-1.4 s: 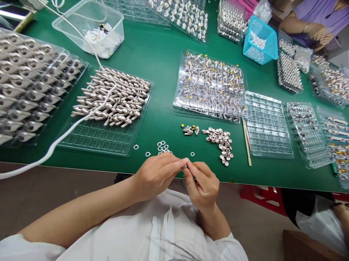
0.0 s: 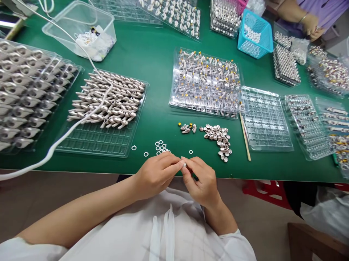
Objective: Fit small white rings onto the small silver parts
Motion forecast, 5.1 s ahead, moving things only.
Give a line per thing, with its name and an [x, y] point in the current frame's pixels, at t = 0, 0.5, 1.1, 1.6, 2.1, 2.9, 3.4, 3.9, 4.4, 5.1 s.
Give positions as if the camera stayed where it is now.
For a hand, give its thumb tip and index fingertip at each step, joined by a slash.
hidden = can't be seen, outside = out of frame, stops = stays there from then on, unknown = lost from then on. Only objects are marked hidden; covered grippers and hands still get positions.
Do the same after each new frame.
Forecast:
left hand: [176, 168]/[186, 167] [177, 168]/[186, 169] [176, 170]/[184, 171] [178, 164]/[183, 167] [178, 165]/[183, 164] [177, 164]/[182, 168] [176, 160]/[179, 166] [181, 159]/[186, 157] [178, 157]/[183, 159] [182, 162]/[183, 158]
right hand: [185, 169]/[180, 159] [187, 170]/[180, 160] [185, 172]/[180, 162] [186, 166]/[180, 158] [185, 167]/[180, 158] [184, 168]/[180, 159] [182, 164]/[177, 156] [186, 165]/[183, 150] [187, 164]/[182, 156] [186, 162]/[182, 154]

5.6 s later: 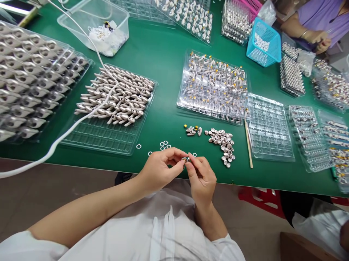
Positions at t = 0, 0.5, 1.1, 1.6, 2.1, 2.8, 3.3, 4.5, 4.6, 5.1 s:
small silver part with white ring: [186, 159] [190, 159] [191, 160] [193, 161] [192, 159] [189, 163] [191, 162] [192, 168] stops
left hand: [186, 162]/[188, 159] [184, 161]/[191, 158] [187, 163]/[193, 159] [190, 163]/[197, 161] [190, 160]/[193, 159] [186, 163]/[191, 161] [188, 163]/[194, 160] [189, 168]/[193, 166] [189, 171]/[194, 169] [185, 172]/[191, 172]
right hand: [189, 165]/[189, 154] [194, 164]/[191, 156] [194, 161]/[192, 158] [198, 163]/[195, 161] [195, 165]/[193, 160] [190, 168]/[192, 164] [191, 168]/[193, 164] [194, 171]/[195, 167] [194, 173]/[196, 168] [193, 174]/[192, 167]

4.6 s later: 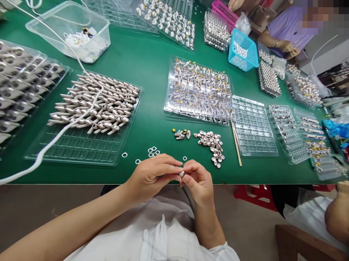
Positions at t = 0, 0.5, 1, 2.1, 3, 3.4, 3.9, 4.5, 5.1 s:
small silver part with white ring: [182, 174] [180, 175] [179, 175] [178, 177] [178, 178] [177, 179] [177, 179] [175, 178] [174, 178]
left hand: [178, 176]/[183, 173] [174, 177]/[180, 176] [173, 177]/[179, 177] [172, 176]/[180, 178] [173, 177]/[180, 178] [170, 177]/[178, 181] [172, 178]/[177, 179] [167, 177]/[174, 179] [169, 177]/[174, 179]
right hand: [184, 177]/[186, 172] [183, 178]/[181, 171] [182, 179]/[180, 172] [179, 182]/[181, 175] [180, 182]/[181, 175] [179, 183]/[179, 175] [179, 183]/[178, 177] [178, 183]/[177, 176] [179, 182]/[175, 176]

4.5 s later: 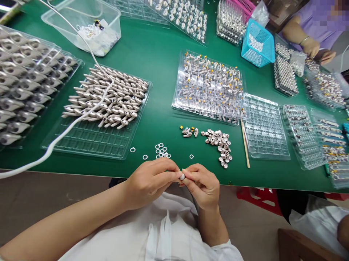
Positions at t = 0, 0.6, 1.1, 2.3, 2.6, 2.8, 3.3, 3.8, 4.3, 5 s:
small silver part with white ring: [182, 176] [180, 176] [181, 173] [184, 169] [185, 169] [184, 169] [185, 170] [186, 171] [181, 177] [184, 174]
left hand: [174, 175]/[181, 178] [176, 175]/[181, 177] [176, 172]/[183, 170] [176, 171]/[185, 168] [176, 172]/[188, 168] [178, 172]/[187, 169] [178, 173]/[188, 169] [178, 176]/[192, 170] [180, 180]/[183, 173] [177, 178]/[188, 175]
right hand: [184, 181]/[184, 174] [185, 181]/[182, 175] [185, 178]/[182, 173] [183, 177]/[177, 167] [185, 175]/[178, 172] [185, 175]/[179, 168] [186, 176]/[181, 167] [187, 176]/[182, 170] [185, 184]/[181, 175] [186, 180]/[180, 172]

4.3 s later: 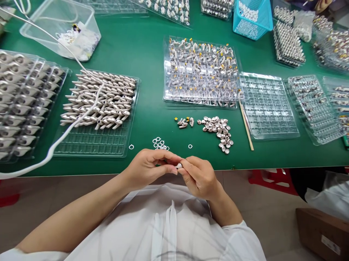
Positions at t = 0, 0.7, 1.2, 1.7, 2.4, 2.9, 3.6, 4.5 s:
small silver part with white ring: [179, 166] [181, 163] [181, 162] [180, 161] [180, 157] [179, 159] stops
left hand: [178, 169]/[181, 162] [175, 168]/[184, 163] [175, 166]/[183, 164] [175, 165]/[186, 163] [175, 161]/[182, 160] [171, 162]/[179, 162] [169, 165]/[180, 162] [174, 165]/[179, 166]
right hand: [183, 172]/[177, 164] [184, 168]/[177, 161] [183, 168]/[178, 161] [182, 167]/[177, 164] [181, 163]/[175, 158] [182, 165]/[176, 154] [181, 167]/[175, 159] [181, 165]/[175, 163]

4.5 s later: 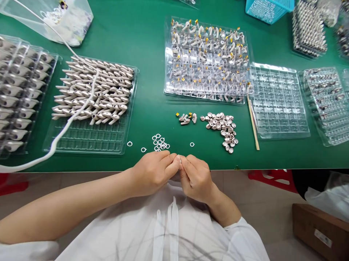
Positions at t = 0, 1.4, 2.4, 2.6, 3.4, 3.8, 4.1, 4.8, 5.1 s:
left hand: [174, 166]/[180, 166] [170, 162]/[183, 159] [169, 164]/[184, 159] [171, 164]/[184, 160] [168, 165]/[181, 161] [167, 169]/[181, 161] [170, 167]/[183, 161] [172, 164]/[184, 161] [172, 160]/[182, 158]
right hand: [182, 166]/[176, 163] [185, 165]/[178, 151] [184, 165]/[178, 153] [184, 165]/[178, 154] [182, 166]/[176, 155] [180, 169]/[177, 156] [182, 167]/[176, 156] [182, 165]/[178, 154] [182, 162]/[177, 153]

